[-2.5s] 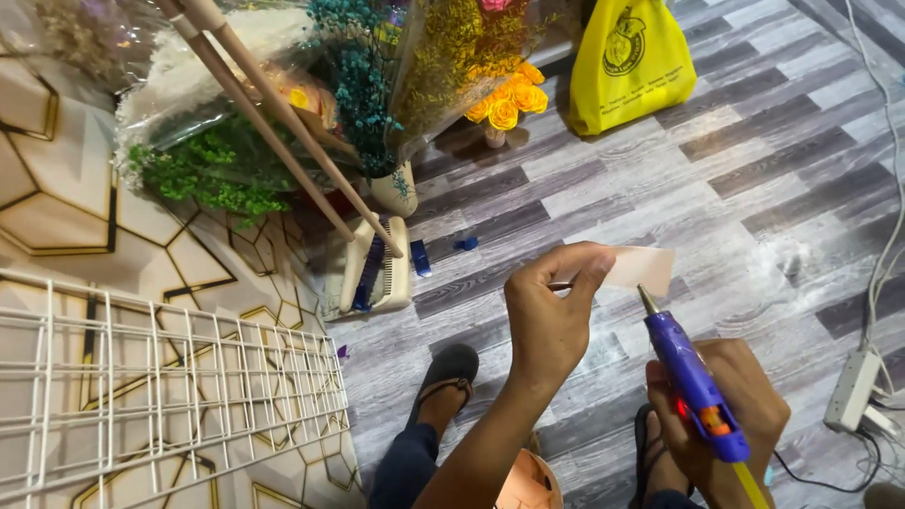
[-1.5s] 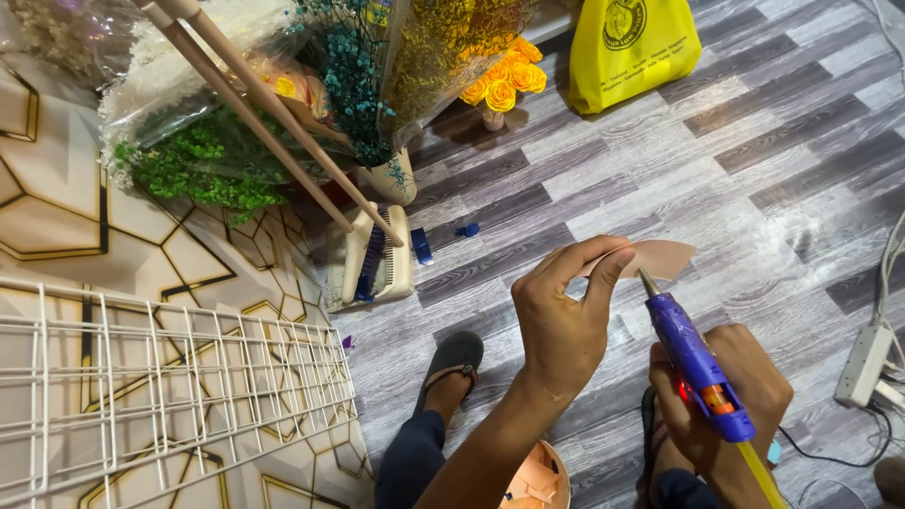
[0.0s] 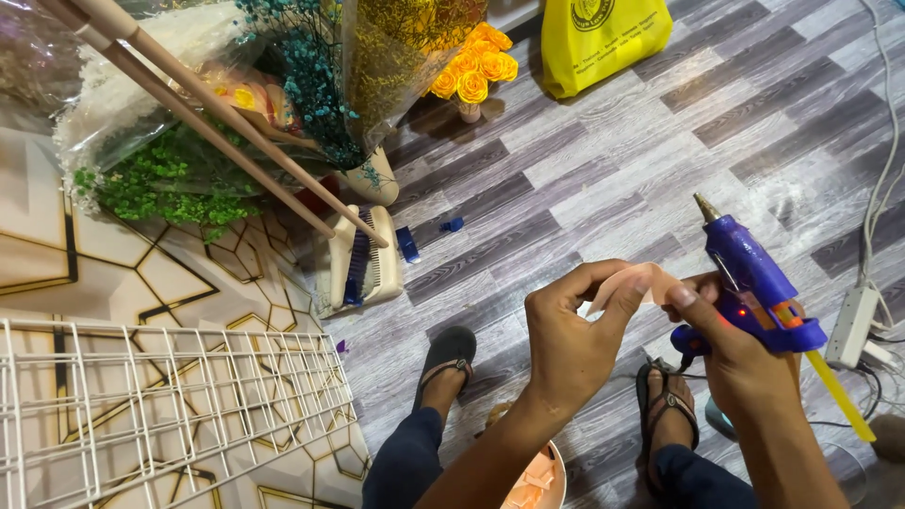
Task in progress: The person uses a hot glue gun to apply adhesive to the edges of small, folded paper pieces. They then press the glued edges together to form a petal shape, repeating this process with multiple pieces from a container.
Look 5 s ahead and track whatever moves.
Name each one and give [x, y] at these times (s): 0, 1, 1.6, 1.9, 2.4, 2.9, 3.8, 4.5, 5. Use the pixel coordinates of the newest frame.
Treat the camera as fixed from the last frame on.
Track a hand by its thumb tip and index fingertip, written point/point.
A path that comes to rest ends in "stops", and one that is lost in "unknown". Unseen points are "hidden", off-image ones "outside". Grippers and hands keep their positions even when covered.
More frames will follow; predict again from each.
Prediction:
purple hot glue gun: [754, 280] [722, 291] [654, 339] [657, 340] [656, 336] [655, 336] [712, 275] [722, 279] [719, 283]
peach petal piece: [636, 283] [612, 291] [554, 258] [558, 257] [554, 258] [551, 258] [594, 277] [602, 285] [604, 288]
left hand: [642, 276]/[638, 269] [647, 288]/[622, 245] [576, 246]/[543, 212] [581, 248]/[546, 212] [581, 245]/[547, 208] [575, 245]/[542, 210] [614, 266]/[597, 233] [636, 277]/[608, 239] [644, 282]/[611, 239]
right hand: [674, 289]/[699, 302] [645, 307]/[679, 316] [615, 329]/[647, 351] [618, 331]/[657, 358] [618, 330]/[657, 358] [614, 332]/[653, 357] [674, 279]/[678, 286] [660, 302]/[678, 301] [649, 301]/[676, 304]

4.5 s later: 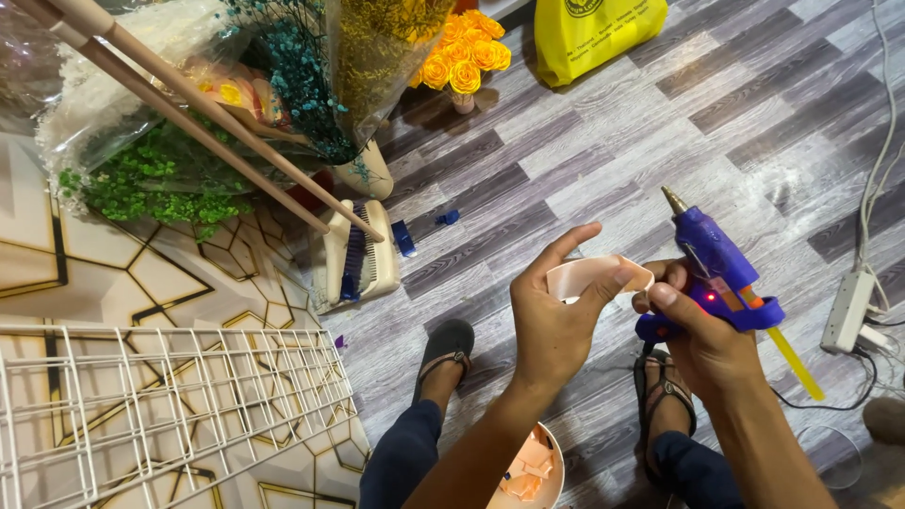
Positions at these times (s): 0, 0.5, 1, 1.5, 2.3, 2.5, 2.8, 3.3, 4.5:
purple hot glue gun: [717, 266] [713, 270] [713, 270] [739, 266] [642, 331] [643, 331] [644, 332] [640, 334] [762, 272]
peach petal piece: [597, 274] [599, 278] [595, 278] [618, 269] [587, 239] [584, 236] [584, 238] [584, 240] [651, 266]
left hand: [630, 266]/[602, 228] [638, 271]/[604, 228] [632, 268]/[601, 225] [594, 258]/[597, 249] [561, 240]/[561, 227] [561, 239]/[562, 228] [566, 242]/[565, 232] [565, 240]/[561, 228] [628, 272]/[624, 255]
right hand: [655, 290]/[673, 289] [644, 290]/[671, 292] [641, 287]/[669, 293] [657, 279]/[687, 285] [612, 327]/[630, 344] [611, 326]/[630, 345] [611, 329]/[627, 347] [608, 332]/[624, 352] [677, 276]/[707, 289]

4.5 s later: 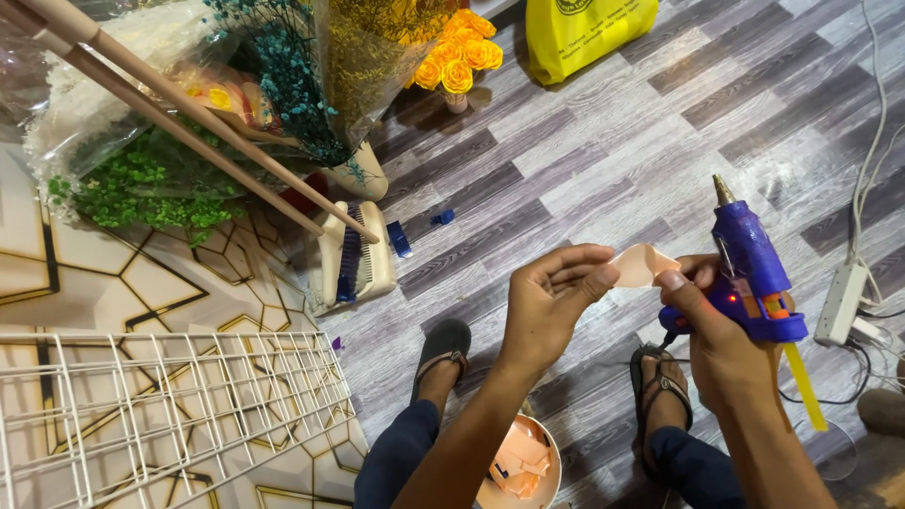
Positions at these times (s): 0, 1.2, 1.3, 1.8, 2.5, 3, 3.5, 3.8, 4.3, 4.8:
purple hot glue gun: [751, 269] [748, 267] [744, 267] [667, 318] [647, 323] [646, 322] [647, 322] [648, 322] [654, 287] [702, 286]
peach petal piece: [641, 264] [640, 270] [635, 272] [583, 234] [578, 236] [580, 237] [578, 236] [580, 237] [575, 233] [624, 254]
left hand: [618, 271]/[614, 254] [627, 279]/[616, 246] [621, 278]/[614, 243] [568, 252]/[534, 200] [561, 246]/[528, 191] [563, 247]/[530, 192] [560, 247]/[527, 192] [562, 246]/[530, 193] [570, 249]/[528, 199] [613, 270]/[575, 213]
right hand: [667, 273]/[697, 286] [666, 280]/[695, 287] [659, 280]/[691, 288] [619, 326]/[626, 319] [611, 319]/[638, 341] [608, 320]/[636, 342] [608, 322]/[638, 345] [607, 320]/[633, 341] [585, 303]/[614, 296] [616, 286]/[654, 293]

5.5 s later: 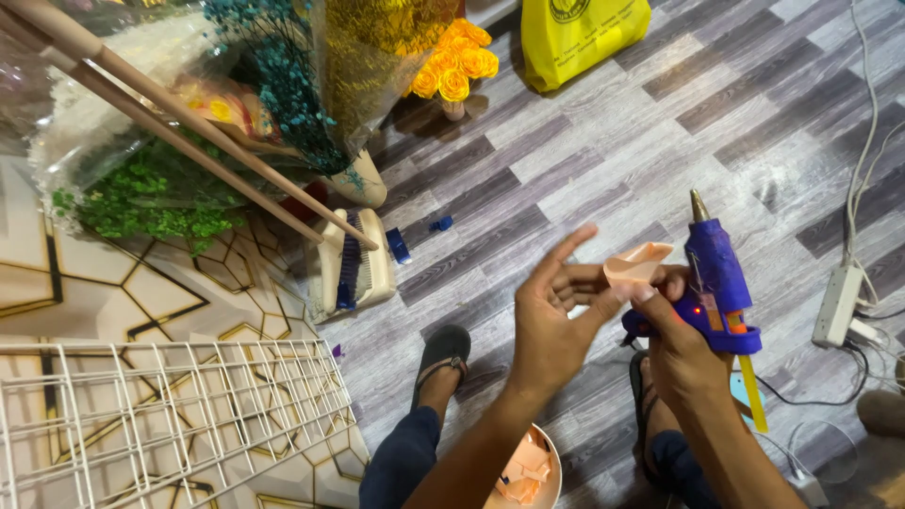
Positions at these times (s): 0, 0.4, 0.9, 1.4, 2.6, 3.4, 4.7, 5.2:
purple hot glue gun: [720, 283] [707, 280] [717, 281] [705, 280] [704, 281] [674, 287] [628, 287] [644, 275]
peach petal piece: hidden hidden hidden hidden hidden hidden [554, 299] [580, 306]
left hand: [632, 290]/[589, 224] [629, 287]/[599, 230] [636, 295]/[627, 277] [629, 293]/[620, 275] [518, 468]/[526, 461] [546, 443]/[530, 436] [530, 323]/[542, 310] [543, 320]/[552, 320]
right hand: [631, 283]/[667, 293] [638, 280]/[664, 288] [639, 279]/[670, 289] [630, 280]/[659, 287] [641, 284]/[665, 281] [613, 296]/[622, 305] [585, 294]/[580, 299] [607, 293]/[612, 286]

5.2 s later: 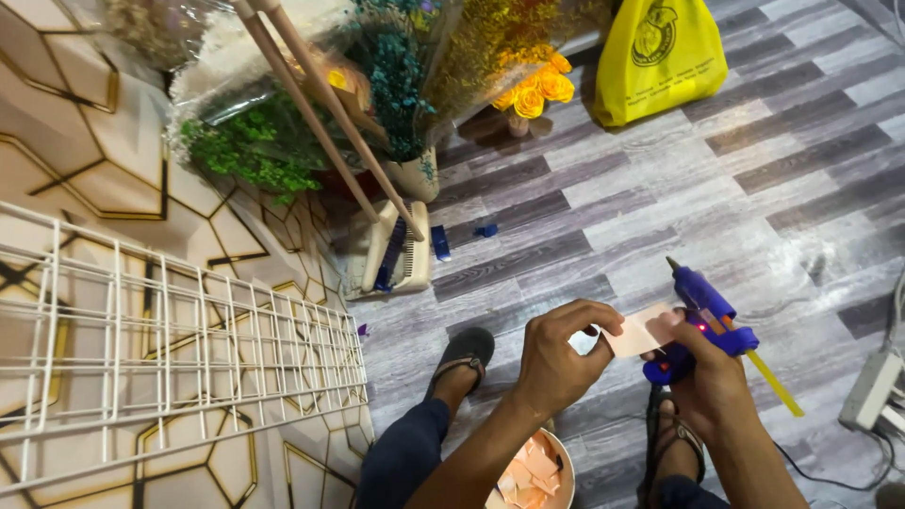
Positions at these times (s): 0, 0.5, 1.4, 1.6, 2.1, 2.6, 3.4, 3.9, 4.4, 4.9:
purple hot glue gun: [706, 314] [742, 321] [658, 348] [659, 347] [655, 349] [657, 349] [654, 350] [657, 350] [656, 350] [705, 318]
peach petal piece: [639, 329] [650, 325] [603, 274] [604, 276] [604, 277] [606, 279] [605, 283] [604, 280] [604, 284] [617, 293]
left hand: [604, 335]/[617, 335] [642, 317]/[644, 308] [591, 270]/[589, 260] [594, 272]/[593, 264] [597, 272]/[595, 265] [599, 272]/[597, 264] [600, 276]/[597, 270] [596, 273]/[593, 267] [598, 275]/[597, 269] [607, 284]/[606, 278]
right hand: [664, 324]/[669, 319] [675, 322]/[697, 331] [637, 351]/[655, 368] [636, 350]/[655, 369] [633, 353]/[654, 373] [637, 357]/[660, 370] [633, 357]/[649, 371] [633, 361]/[647, 370] [634, 355]/[655, 373] [667, 321]/[672, 321]

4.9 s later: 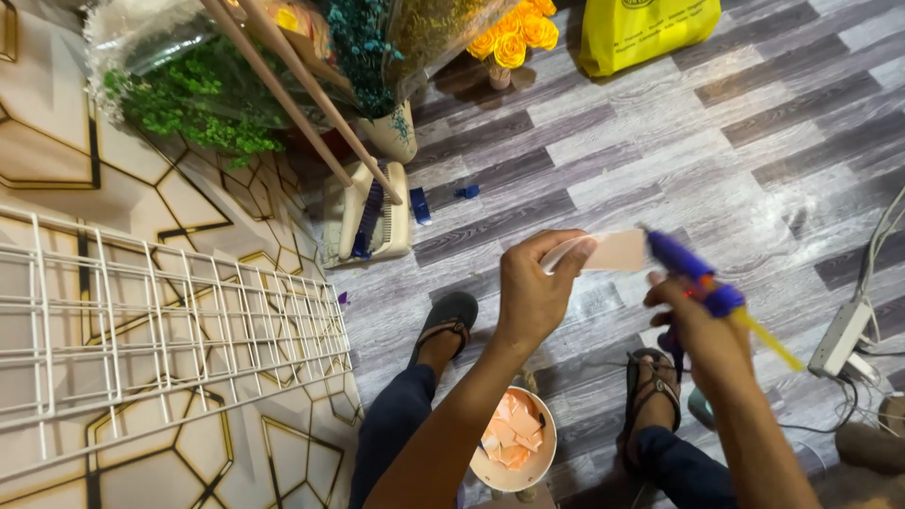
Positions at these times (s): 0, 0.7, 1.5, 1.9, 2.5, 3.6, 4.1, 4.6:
purple hot glue gun: [692, 274] [708, 272] [709, 274] [695, 279] [664, 313] [652, 315] [656, 308] [682, 307]
peach petal piece: [602, 252] [619, 281] [605, 282] [605, 283] [558, 245] [562, 248] [560, 246] [552, 246]
left hand: [591, 243]/[591, 236] [626, 269]/[626, 265] [640, 286]/[629, 268] [633, 284]/[626, 266] [575, 236]/[562, 218] [582, 240]/[568, 221] [579, 237]/[566, 219] [571, 235]/[554, 214]
right hand: [652, 278]/[657, 279] [658, 293]/[674, 293] [647, 290]/[672, 296] [628, 294]/[663, 308] [621, 316]/[636, 315] [622, 313]/[652, 337] [621, 313]/[650, 338] [638, 308]/[658, 328]

